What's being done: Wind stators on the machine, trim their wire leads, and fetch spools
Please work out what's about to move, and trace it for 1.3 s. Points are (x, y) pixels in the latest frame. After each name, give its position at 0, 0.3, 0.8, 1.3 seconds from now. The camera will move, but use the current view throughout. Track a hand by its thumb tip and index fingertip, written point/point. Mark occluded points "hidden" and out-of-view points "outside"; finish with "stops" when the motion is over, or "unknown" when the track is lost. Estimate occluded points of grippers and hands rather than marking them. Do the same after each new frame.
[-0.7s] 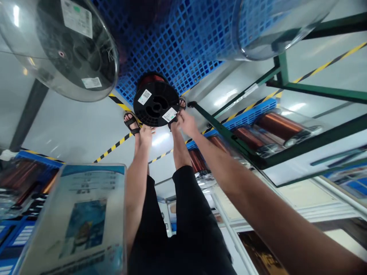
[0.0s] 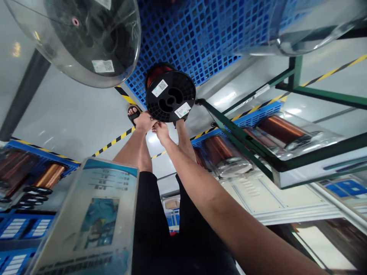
grey-handled wire cutters: (343, 165) (343, 165) (343, 165) (332, 155)
left hand: (159, 117)/(152, 120) (155, 117)/(156, 122) (182, 109)/(184, 113) (199, 121)/(190, 124)
right hand: (153, 122)/(154, 124) (159, 127)/(160, 131) (226, 159)/(220, 158) outside/(357, 152)

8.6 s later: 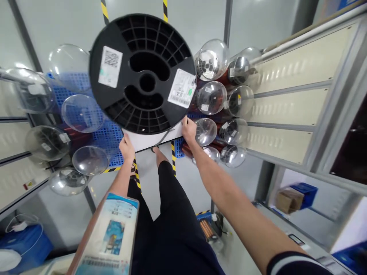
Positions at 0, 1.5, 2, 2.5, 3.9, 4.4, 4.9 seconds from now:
large black spool of copper wire: (144, 78) (158, 225) (141, 252) (163, 236) outside outside outside
green metal cart with white top: (154, 136) (157, 184) (157, 220) (177, 243) (192, 274) outside outside
grey-handled wire cutters: (165, 135) hidden hidden hidden (185, 269) (182, 274) outside
left hand: (126, 133)/(133, 139) (121, 215)/(125, 210) (122, 218)/(122, 212) (164, 226)/(161, 220) (199, 260)/(197, 251) outside/(199, 265) outside

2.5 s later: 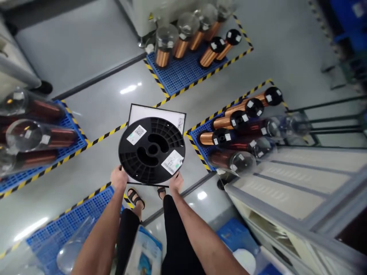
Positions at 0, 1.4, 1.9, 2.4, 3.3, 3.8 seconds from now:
large black spool of copper wire: (152, 150) (229, 90) (256, 82) (282, 59) (317, 22) outside
green metal cart with white top: (157, 126) (204, 77) (227, 72) (260, 48) (307, 4) outside
grey-handled wire cutters: hidden (187, 101) (209, 91) (242, 69) hidden hidden
left hand: (123, 166)/(125, 167) (175, 80)/(170, 87) (206, 62)/(195, 67) (235, 40)/(224, 49) (261, 17)/(250, 27) outside

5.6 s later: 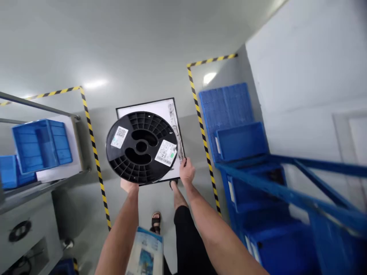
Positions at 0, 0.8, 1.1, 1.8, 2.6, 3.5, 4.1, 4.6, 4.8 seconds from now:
large black spool of copper wire: (142, 147) (126, 41) (111, 8) outside outside outside outside outside outside
green metal cart with white top: (150, 130) (121, 55) (109, 18) outside outside outside outside outside outside
grey-handled wire cutters: hidden (132, 71) (117, 32) outside outside outside outside outside outside
left hand: (134, 168)/(131, 173) (98, 65)/(104, 77) (83, 22)/(88, 36) outside outside outside outside outside outside
right hand: (184, 160)/(183, 162) (149, 57)/(152, 67) (134, 19)/(137, 31) unknown

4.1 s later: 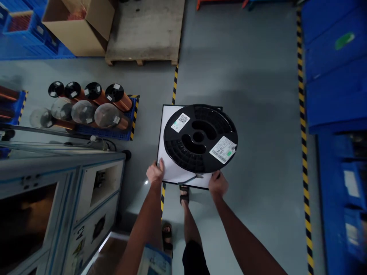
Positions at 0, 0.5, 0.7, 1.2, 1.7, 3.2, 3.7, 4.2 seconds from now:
large black spool of copper wire: (200, 138) (172, 77) (162, 68) (141, 58) (104, 58) (22, 37) outside outside
green metal cart with white top: (189, 147) (164, 87) (155, 77) (128, 53) (108, 49) (29, 51) (1, 55) outside
grey-handled wire cutters: (193, 177) (172, 108) (163, 97) (144, 69) (129, 45) (38, 48) (7, 51) outside
left hand: (160, 160)/(158, 166) (143, 102)/(142, 110) (136, 92)/(136, 99) (135, 76)/(135, 79) (119, 64)/(119, 69) (24, 61)/(32, 68) outside/(2, 69) outside
right hand: (216, 172)/(213, 173) (192, 96)/(192, 102) (183, 81)/(183, 87) unknown

